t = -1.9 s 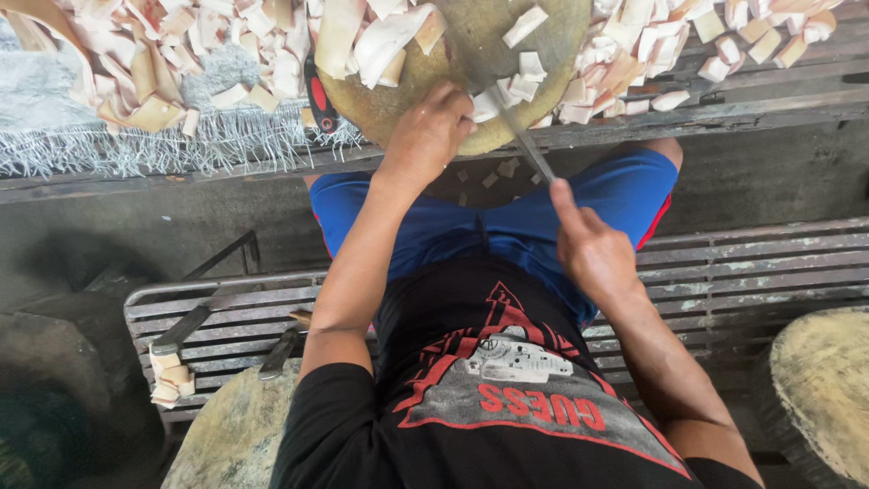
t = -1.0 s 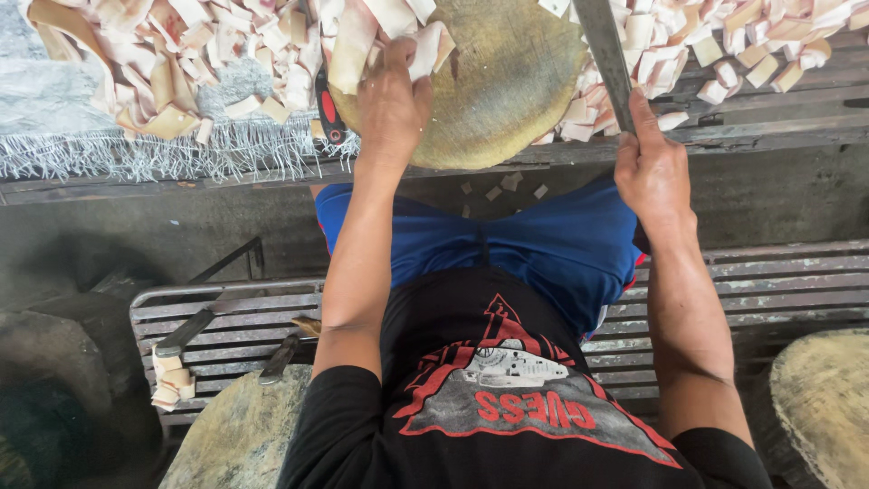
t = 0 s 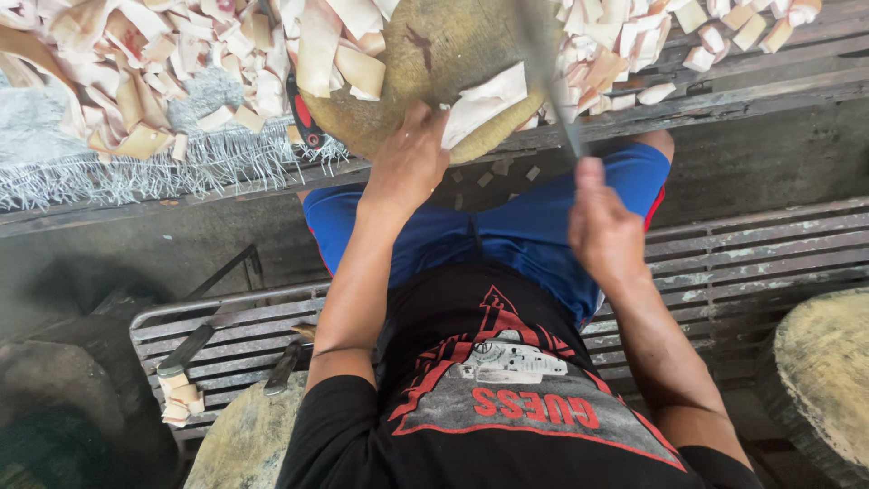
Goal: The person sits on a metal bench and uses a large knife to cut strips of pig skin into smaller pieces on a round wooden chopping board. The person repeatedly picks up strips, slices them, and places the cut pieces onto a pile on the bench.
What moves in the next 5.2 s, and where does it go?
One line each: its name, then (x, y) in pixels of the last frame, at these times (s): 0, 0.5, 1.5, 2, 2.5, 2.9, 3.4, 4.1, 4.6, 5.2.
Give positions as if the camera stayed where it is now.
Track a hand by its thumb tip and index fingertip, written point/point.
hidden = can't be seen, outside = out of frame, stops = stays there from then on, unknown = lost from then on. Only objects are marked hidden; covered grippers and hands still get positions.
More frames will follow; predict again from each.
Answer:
large steel knife: (550, 82) (516, 80) (509, 87) (532, 89) (501, 102) (545, 46) (560, 56) (519, 84) (516, 85) (542, 88)
wide white pig skin strip: (483, 105) (479, 110) (473, 111) (466, 118) (462, 108) hidden hidden hidden hidden hidden
curled tan pig skin strip: (360, 69) (360, 69) (360, 69) (360, 69) (373, 55) (383, 44) (472, 98) (470, 110) (466, 110) (456, 119)
left hand: (441, 154)/(444, 109) (454, 143)/(453, 110) (456, 143)/(451, 120) (460, 142)/(451, 125) (364, 102)/(368, 58) (378, 66)/(366, 46) (462, 120)/(465, 84) (428, 139)/(427, 100) (430, 131)/(426, 109) (430, 128)/(428, 109)
right hand: (590, 194)/(601, 152) (573, 205)/(568, 159) (572, 208)/(572, 163) (578, 213)/(586, 171) (569, 226)/(566, 186) (591, 151)/(591, 108) (596, 157)/(602, 111) (579, 206)/(577, 162) (576, 205)/(571, 161) (583, 209)/(593, 170)

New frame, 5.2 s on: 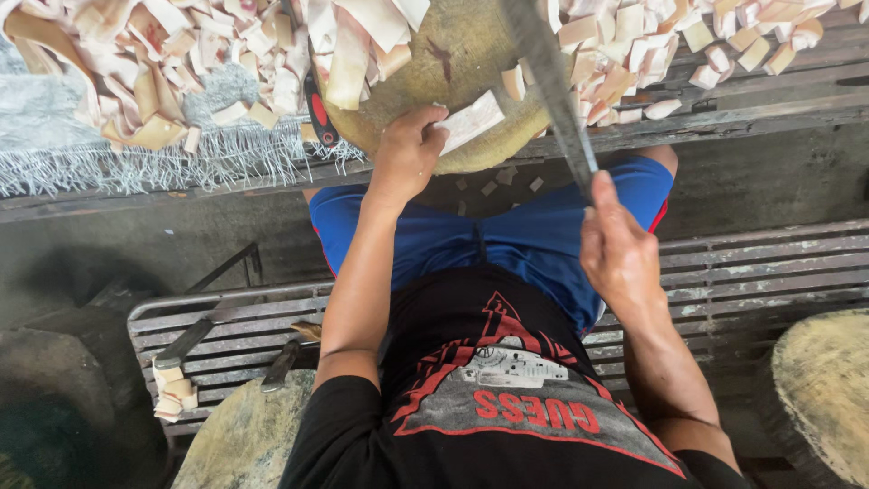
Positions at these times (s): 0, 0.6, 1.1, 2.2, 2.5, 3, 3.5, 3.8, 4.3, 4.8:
large steel knife: (557, 95) (583, 106) (557, 113) (557, 59) (572, 65) (596, 91) (536, 97) (659, 107) (579, 101) (627, 114)
long pale pig skin strip: (349, 64) (349, 64) (349, 64) (376, 50) (442, 37) (495, 111) (480, 119) (475, 114) stops
left hand: (442, 130)/(441, 111) (459, 129)/(449, 109) (457, 132)/(440, 105) (384, 65)/(376, 36) (446, 67)/(438, 22) (432, 161)/(450, 143) (412, 159)/(437, 136) (416, 153)/(439, 132) (425, 151)/(444, 128) (423, 154)/(442, 132)
right hand: (592, 216)/(604, 177) (586, 221)/(608, 186) (568, 232)/(577, 194) (605, 160)/(602, 113) (608, 165)/(614, 122) (620, 195)/(635, 155) (590, 209)/(591, 168) (641, 215)/(675, 179) (605, 207)/(621, 164) (613, 226)/(640, 201)

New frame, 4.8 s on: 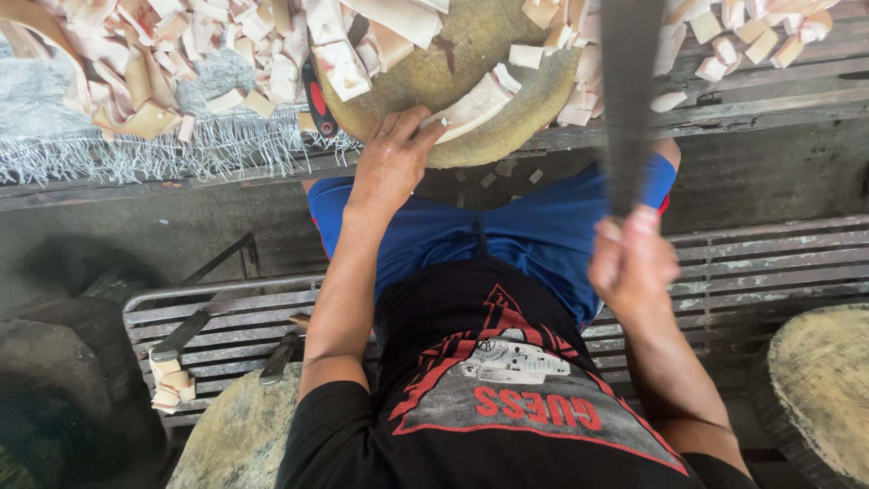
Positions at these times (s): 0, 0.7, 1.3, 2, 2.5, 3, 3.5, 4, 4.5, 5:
large steel knife: (629, 109) (502, 102) (496, 102) (553, 109) (496, 114) (537, 57) (557, 66) (508, 98) (510, 96) (508, 104)
pale pig skin strip: (396, 16) (396, 16) (396, 16) (396, 16) (396, 16) (405, 10) (488, 115) (487, 117) stops
left hand: (421, 148)/(440, 126) (433, 144)/(447, 122) (431, 145)/(445, 123) (436, 141)/(439, 131) (345, 32)/outside (377, 2)/outside (475, 121)/(466, 95) (449, 152)/(451, 119) (463, 149)/(459, 123) (469, 137)/(463, 114)
right hand: (613, 222)/(641, 198) (563, 219)/(561, 176) (564, 220)/(561, 179) (587, 226)/(600, 190) (569, 233)/(566, 194) (588, 152)/(585, 109) (589, 151)/(593, 106) (575, 219)/(568, 174) (567, 216)/(567, 173) (572, 222)/(573, 180)

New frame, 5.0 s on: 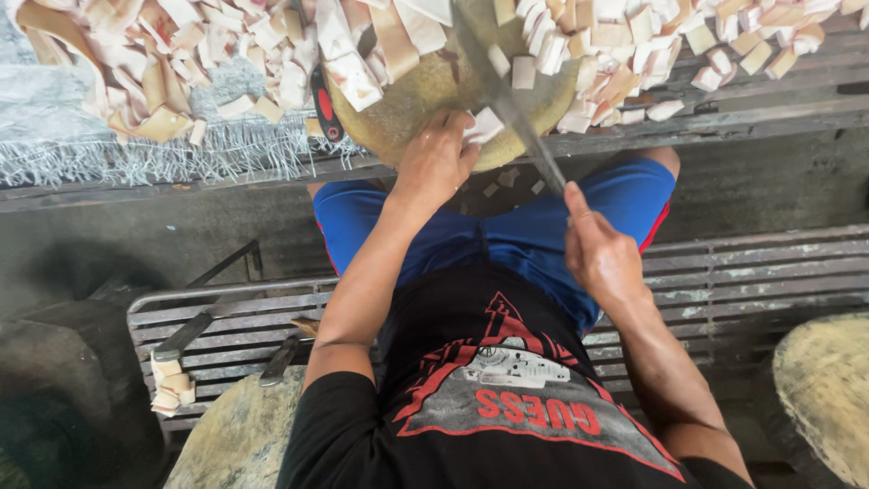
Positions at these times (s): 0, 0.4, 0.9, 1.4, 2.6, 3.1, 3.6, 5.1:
large steel knife: (511, 111) (492, 118) (515, 121) (543, 67) (530, 99) (504, 112) (500, 124) (580, 77)
white pig skin strip: (432, 8) (432, 8) (434, 4) hidden (487, 117) (481, 121) (473, 130) hidden
pinkish pig skin strip: (422, 30) (422, 30) (422, 30) (422, 30) (422, 30) (422, 30) (422, 30) (494, 102)
left hand: (472, 144)/(467, 121) (477, 148)/(464, 126) (381, 28)/outside unknown
right hand: (574, 228)/(574, 187) (559, 232)/(554, 189) (583, 225)/(581, 185) (585, 176)/(591, 129) (585, 222)/(591, 181) (573, 229)/(569, 188) (569, 234)/(566, 195) (600, 180)/(618, 137)

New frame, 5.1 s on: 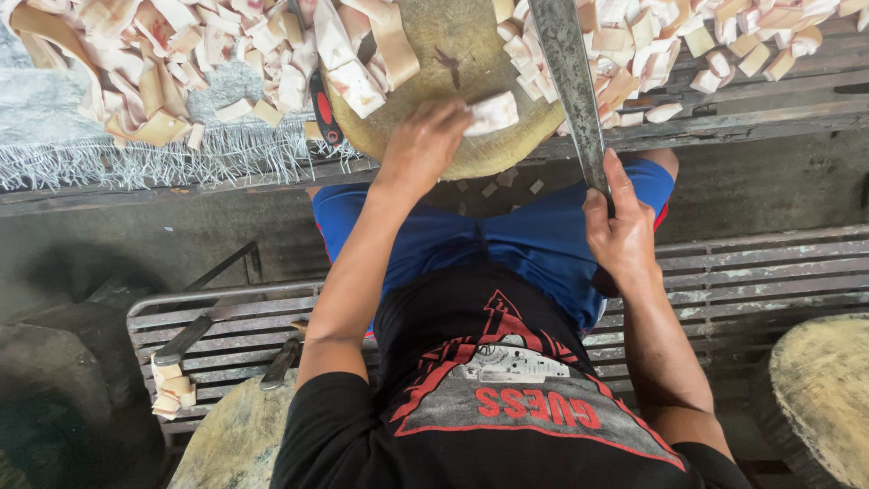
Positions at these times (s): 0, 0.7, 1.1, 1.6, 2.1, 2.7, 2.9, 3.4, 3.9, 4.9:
large steel knife: (574, 88) (541, 108) (503, 107) (494, 109) (484, 123) (508, 112) (495, 158) (527, 84) (605, 105) (559, 114)
pinkish pig skin strip: (489, 114) (479, 129) (477, 124) (471, 127) (470, 129) (478, 107) (478, 107) hidden hidden hidden
tan pig skin strip: (394, 48) (394, 48) (394, 48) (394, 48) (394, 48) (389, 42) (393, 38) (439, 78) (486, 119) (458, 141)
left hand: (457, 127)/(466, 110) (457, 160)/(455, 133) (456, 164)/(452, 141) (455, 160)/(454, 142) (462, 152)/(457, 136) (406, 75)/(378, 42) (405, 66)/(372, 29) (453, 107)/(459, 61) (466, 153)/(468, 120) (436, 182)/(435, 150)
right hand: (595, 191)/(612, 148) (585, 224)/(593, 181) (567, 222)/(563, 178) (558, 226)/(556, 180) (556, 234)/(553, 190) (562, 235)/(567, 195) (562, 258)/(563, 218) (575, 179)/(574, 134) (606, 201)/(628, 165) (580, 228)/(590, 193)

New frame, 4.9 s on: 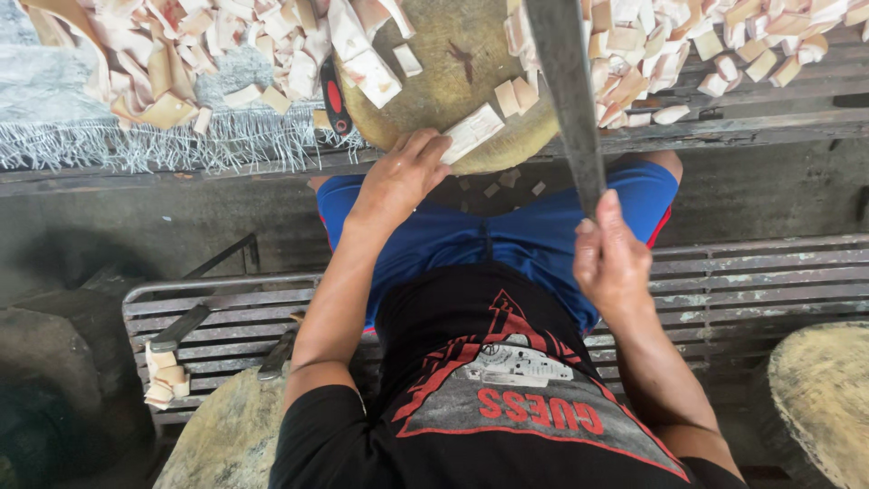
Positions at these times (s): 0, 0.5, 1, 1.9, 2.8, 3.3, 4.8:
large steel knife: (572, 109) (546, 100) (520, 104) (489, 138) (565, 66) (553, 91) (584, 91)
long white pig skin strip: (363, 61) (363, 61) (363, 61) (337, 61) (320, 21) (489, 117) (503, 96)
left hand: (444, 174)/(445, 143) (461, 164)/(459, 144) (469, 158)/(459, 149) (402, 104)/(355, 74) (348, 68)/(313, 9) (439, 185)/(436, 130) (441, 158)/(448, 123)
right hand: (588, 224)/(601, 188) (574, 224)/(586, 186) (567, 230)/(576, 191) (565, 250)/(561, 211) (600, 169)/(607, 125) (589, 204)/(600, 160) (613, 215)/(630, 173)

